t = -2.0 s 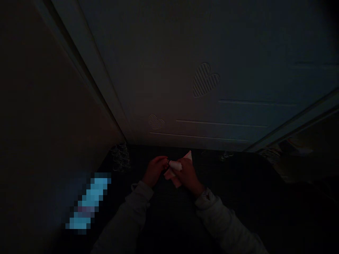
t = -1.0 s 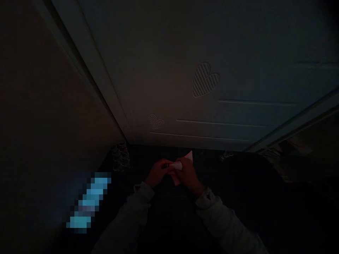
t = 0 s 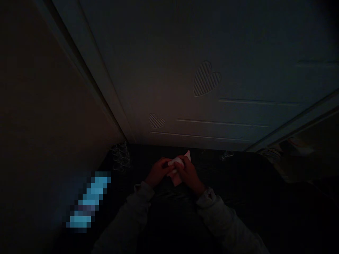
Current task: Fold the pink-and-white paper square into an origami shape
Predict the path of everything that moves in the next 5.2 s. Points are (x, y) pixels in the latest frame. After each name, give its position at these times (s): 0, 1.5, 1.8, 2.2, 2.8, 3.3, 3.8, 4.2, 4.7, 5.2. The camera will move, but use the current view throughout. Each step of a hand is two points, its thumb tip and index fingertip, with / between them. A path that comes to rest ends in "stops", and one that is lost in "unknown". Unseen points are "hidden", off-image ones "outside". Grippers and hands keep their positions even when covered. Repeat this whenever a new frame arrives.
left hand: (174, 167)/(174, 162) (171, 165)/(169, 160) (171, 164)/(169, 160) (173, 166)/(171, 162) (174, 167)/(172, 162) (169, 161)/(170, 160) (169, 160)/(170, 161) (168, 159)/(170, 160) (168, 158)/(170, 159) (163, 155)/(165, 156)
right hand: (177, 163)/(177, 158) (183, 159)/(179, 155) (182, 160)/(177, 158) (177, 162)/(178, 159) (180, 160)/(178, 161) (181, 161)/(179, 160) (174, 166)/(175, 161) (174, 167)/(172, 163) (175, 164)/(173, 162) (175, 165)/(174, 159)

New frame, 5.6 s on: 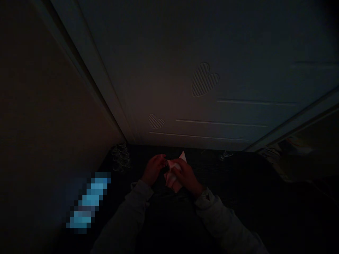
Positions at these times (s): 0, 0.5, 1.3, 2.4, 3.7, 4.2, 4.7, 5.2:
left hand: (162, 156)/(165, 156) (167, 160)/(168, 158) stops

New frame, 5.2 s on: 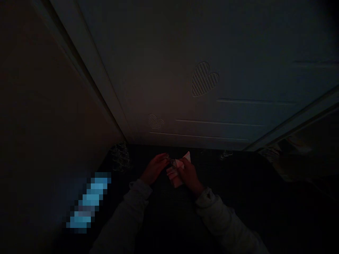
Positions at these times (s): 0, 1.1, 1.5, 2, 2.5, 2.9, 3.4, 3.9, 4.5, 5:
left hand: (166, 160)/(167, 154) (168, 161)/(169, 160) (168, 164)/(170, 163) (168, 164)/(167, 159) stops
right hand: (178, 166)/(176, 164) (176, 164)/(175, 157) (173, 166)/(171, 159) (177, 161)/(176, 162) (179, 161)/(180, 153) (173, 165)/(170, 161) (172, 166)/(174, 167) (175, 166)/(172, 163) stops

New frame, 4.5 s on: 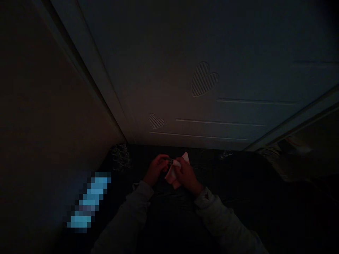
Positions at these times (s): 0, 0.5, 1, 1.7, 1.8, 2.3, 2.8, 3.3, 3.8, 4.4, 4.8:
right hand: (176, 165)/(173, 162) (176, 166)/(174, 164) (175, 167)/(173, 165) (175, 167)/(172, 165) (174, 167)/(172, 165) (175, 166)/(172, 165) (175, 167)/(172, 164) (174, 167)/(172, 164) (174, 166)/(172, 160) (176, 164)/(175, 156) (176, 163)/(176, 154)

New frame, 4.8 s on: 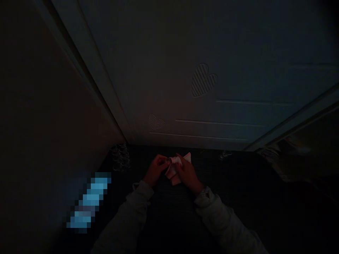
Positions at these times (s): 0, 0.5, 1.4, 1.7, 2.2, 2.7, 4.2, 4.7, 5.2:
right hand: (176, 163)/(176, 154) (177, 161)/(174, 157) (178, 162)/(175, 155) (175, 165)/(172, 162) (174, 168)/(174, 166) (175, 166)/(172, 161) (176, 161)/(175, 154) (176, 162)/(175, 164) (177, 161)/(176, 164)

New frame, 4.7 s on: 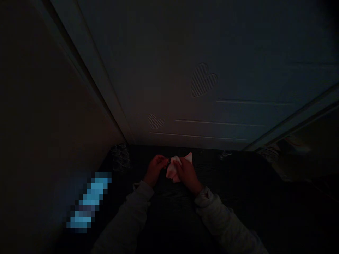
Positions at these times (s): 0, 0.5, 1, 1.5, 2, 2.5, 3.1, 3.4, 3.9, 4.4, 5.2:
left hand: (167, 160)/(166, 160) (168, 161)/(166, 160) (166, 159)/(165, 158) (166, 160)/(166, 159) (164, 158)/(166, 160) (163, 158)/(165, 157) (163, 157)/(163, 156) (163, 158)/(163, 155) (171, 168)/(172, 161) (168, 165)/(168, 158) (169, 162)/(169, 161)

